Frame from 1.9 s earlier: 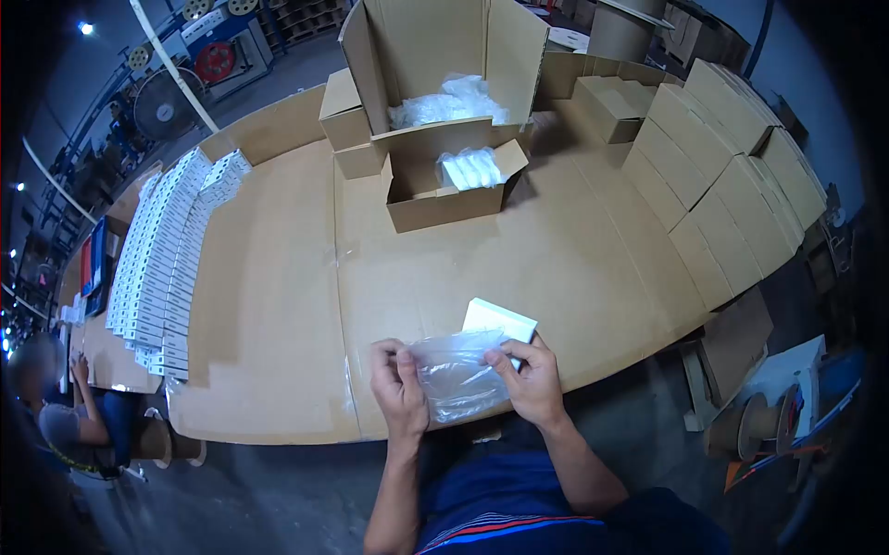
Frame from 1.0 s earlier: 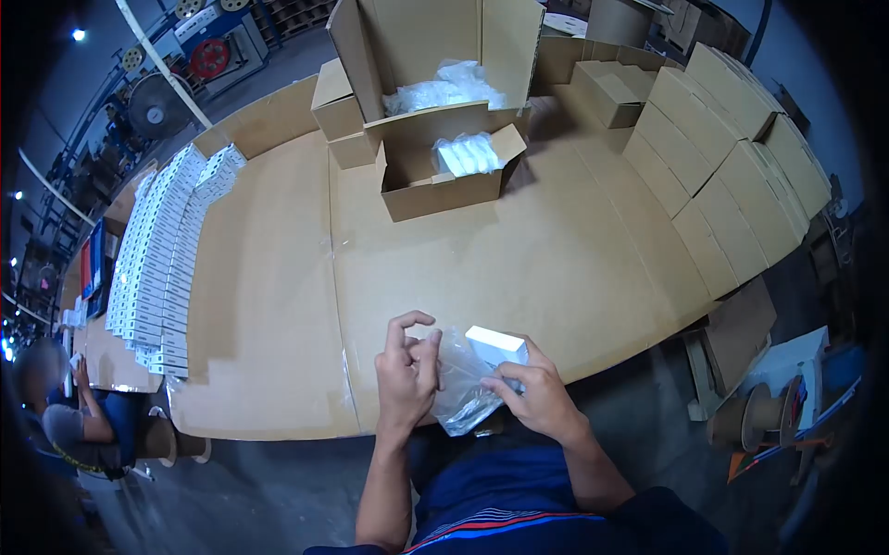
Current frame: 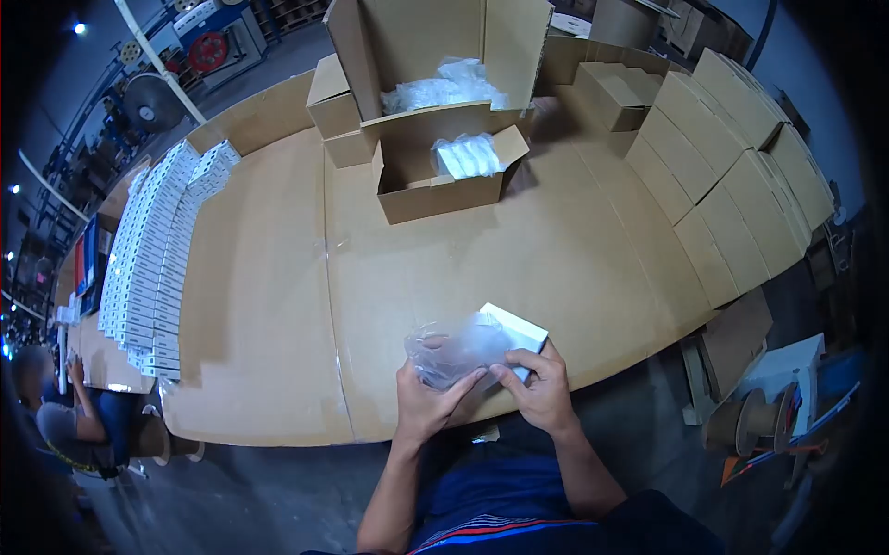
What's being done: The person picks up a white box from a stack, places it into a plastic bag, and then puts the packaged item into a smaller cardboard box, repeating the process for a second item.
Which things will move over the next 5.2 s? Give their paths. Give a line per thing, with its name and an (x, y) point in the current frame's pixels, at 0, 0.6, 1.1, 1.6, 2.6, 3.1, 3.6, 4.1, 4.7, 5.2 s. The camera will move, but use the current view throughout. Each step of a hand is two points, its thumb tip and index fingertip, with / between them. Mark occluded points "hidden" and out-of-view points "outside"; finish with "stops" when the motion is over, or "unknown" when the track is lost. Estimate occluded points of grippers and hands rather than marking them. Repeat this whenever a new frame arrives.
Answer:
white product box: (511, 337) (492, 311) (488, 335) (455, 339) (455, 352) (466, 347) (462, 359) (453, 361) (459, 355) (460, 348)
clear plastic bag: (456, 351) (476, 377) (473, 378) (462, 376) (455, 356) (464, 343) (462, 352) (450, 358) (460, 358) (460, 353)
left hand: (482, 375)/(454, 343) (490, 388)/(468, 359) (484, 385)/(461, 354) (421, 356)/(443, 341) (408, 357)/(425, 321) (443, 355)/(440, 327) (425, 347)/(440, 353) (407, 343)/(418, 353) (452, 366)/(449, 345) (450, 356)/(450, 342)
right hand: (498, 369)/(502, 357) (511, 325)/(551, 300) (501, 326)/(517, 302) (489, 313)/(491, 296) (498, 355)/(501, 336) (479, 361)/(486, 327) (487, 344)/(477, 340) (465, 372)/(457, 350) (480, 367)/(470, 346) (495, 356)/(484, 337)

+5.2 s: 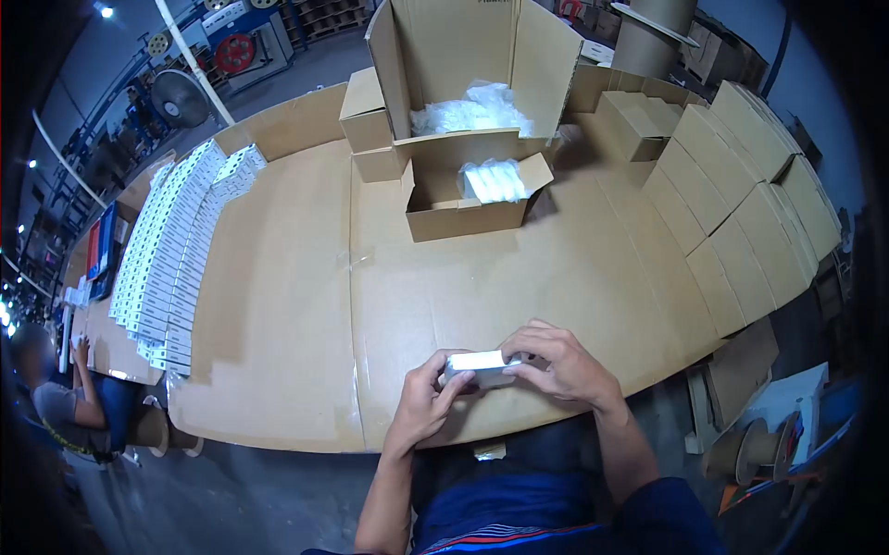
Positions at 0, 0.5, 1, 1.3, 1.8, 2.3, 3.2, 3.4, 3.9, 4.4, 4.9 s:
white product box: (479, 366) (512, 244) (465, 166) (465, 179) stops
clear plastic bag: (479, 370) (511, 246) (465, 167) (465, 180) stops
white product box: hidden hidden hidden hidden hidden hidden (227, 186) (225, 191) (287, 217) (494, 117) (531, 73)
left hand: (469, 373)/(470, 359) (457, 278)/(438, 252) (462, 238)/(453, 214) (465, 251)/(453, 215) (461, 260)/(455, 219) (261, 226)/(254, 217) (223, 198)/(221, 184) (224, 202)/(220, 194) (291, 247)/(275, 247) (453, 96)/(450, 85) (449, 113)/(449, 113)
right hand: (513, 375)/(504, 356) (537, 254)/(539, 236) (475, 175)/(482, 165) (470, 184)/(476, 173) (468, 193)/(477, 197) (330, 191)/(325, 180) (253, 185)/(239, 172) (252, 183)/(235, 158) (285, 217)/(278, 212) (496, 131)/(483, 124) (526, 81)/(517, 74)

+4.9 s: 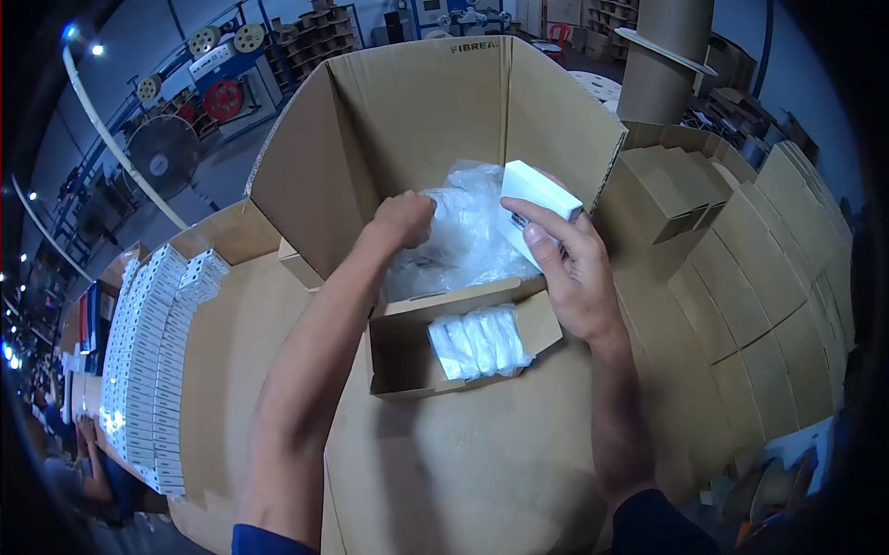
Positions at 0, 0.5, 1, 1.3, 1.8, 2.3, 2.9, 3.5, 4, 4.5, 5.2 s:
white product box: (536, 208) (550, 366) (539, 529) (517, 551) outside outside outside outside outside outside outside
clear plastic bag: (429, 239) (421, 396) (481, 552) outside outside outside outside outside outside stops
left hand: (423, 223)/(423, 219) (404, 402)/(402, 389) (431, 543)/(446, 531) outside outside outside outside outside outside outside outside
right hand: (527, 229)/(512, 207) (483, 422)/(530, 332) (523, 551)/(527, 539) outside outside outside outside outside outside outside outside

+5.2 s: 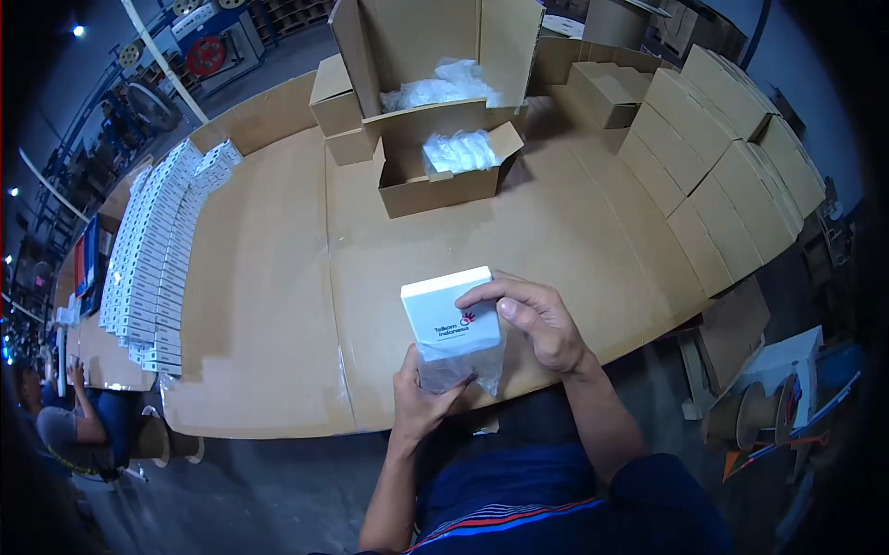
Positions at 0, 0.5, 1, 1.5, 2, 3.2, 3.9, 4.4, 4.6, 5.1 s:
white product box: (451, 314) (460, 311) (441, 328) (453, 342) (462, 338) (466, 350) (468, 349) (468, 232) (449, 146) (432, 157)
clear plastic bag: (460, 366) (460, 360) (447, 358) (453, 342) (461, 338) (463, 353) (467, 353) (465, 233) (446, 144) (430, 154)
left hand: (474, 375)/(445, 343) (462, 370)/(446, 341) (406, 346)/(420, 328) (411, 348)/(428, 318) (444, 348)/(433, 316) (411, 336)/(428, 340) (451, 355)/(450, 342) (418, 279)/(395, 240) (400, 222)/(382, 181) (400, 220)/(370, 184)
right hand: (504, 304)/(463, 306) (494, 292)/(464, 301) (482, 332)/(470, 324) (496, 320)/(484, 317) (468, 349)/(469, 314) (476, 354)/(476, 334) (493, 349)/(490, 323) (490, 243)/(497, 229) (460, 161)/(471, 154) (427, 168)/(430, 156)

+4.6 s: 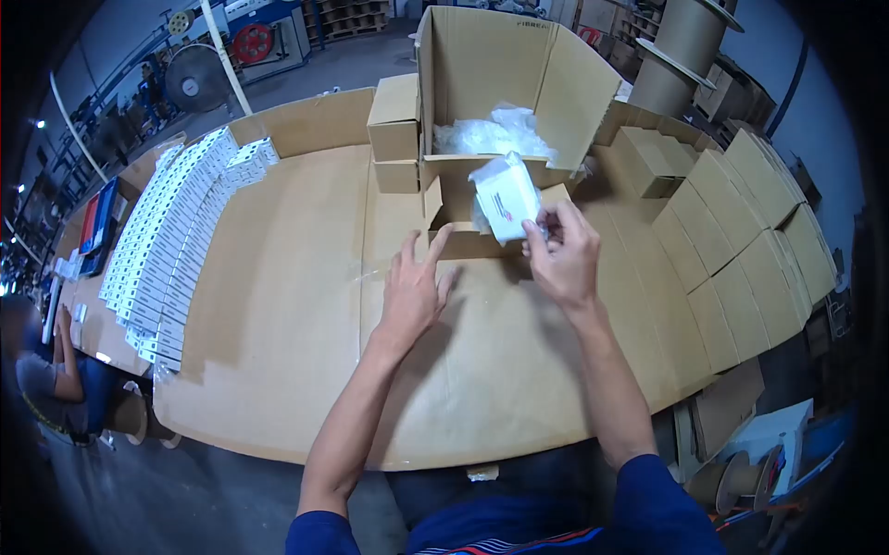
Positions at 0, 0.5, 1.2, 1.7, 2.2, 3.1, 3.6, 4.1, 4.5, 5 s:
white product box: (508, 201) (482, 206) stops
clear plastic bag: (506, 198) (481, 202) (479, 207) stops
white product box: hidden hidden hidden (242, 166) (243, 170) (423, 203) (565, 83) (561, 105) (550, 103) (558, 91)
clear plastic bag: hidden hidden hidden hidden hidden hidden hidden (506, 150) (511, 109) (501, 81)
left hand: (450, 272)/(439, 227) (447, 267)/(422, 225) (312, 232)/(302, 208) (245, 182)/(240, 169) (239, 181)/(236, 170) (411, 179)/(386, 179) (530, 161)/(518, 153) (526, 162)/(512, 147) (498, 107)/(489, 103) (480, 74)/(483, 89)
right hand: (528, 226)/(540, 221) (483, 219)/(488, 208) (450, 213)/(453, 188) (276, 180)/(266, 165) (268, 172)/(256, 158) (424, 228)/(411, 227) (564, 88)/(547, 88) (562, 94)/(547, 95) (522, 109)/(535, 110) (536, 89)/(535, 92)

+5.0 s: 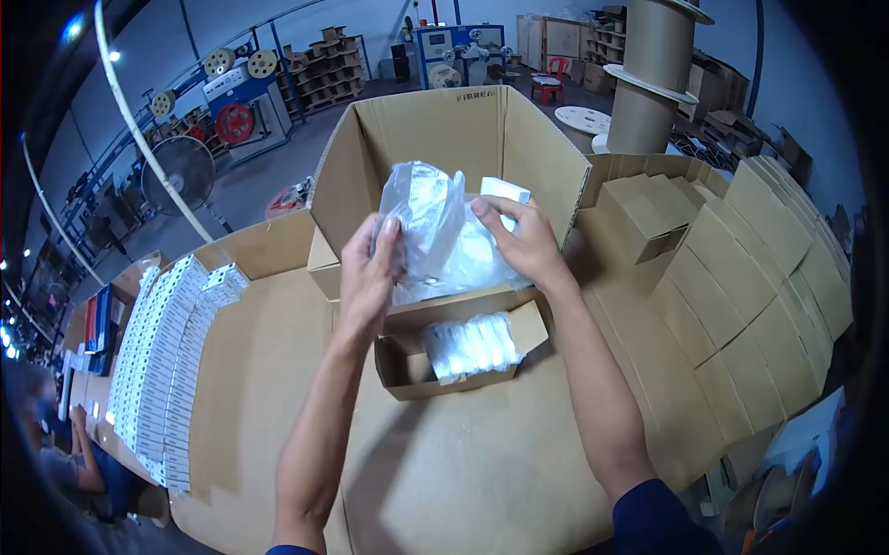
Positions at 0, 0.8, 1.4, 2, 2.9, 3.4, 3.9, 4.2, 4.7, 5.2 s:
white product box: (504, 201) (470, 532) outside (500, 548) (494, 548) outside (512, 545) (496, 548) (485, 544) outside
clear plastic bag: (422, 219) outside outside outside outside outside (455, 548) (447, 552) outside outside
left hand: (394, 219)/(402, 237) (414, 534)/(400, 540) outside outside/(388, 554) outside (445, 552)/outside outside/(393, 517) outside/(438, 536) outside/(445, 547) outside/(446, 546)
right hand: (472, 212)/(478, 207) (465, 553)/(465, 544) (494, 550)/(476, 551) outside outside outside outside outside (503, 554)/(543, 527) outside/(504, 548)

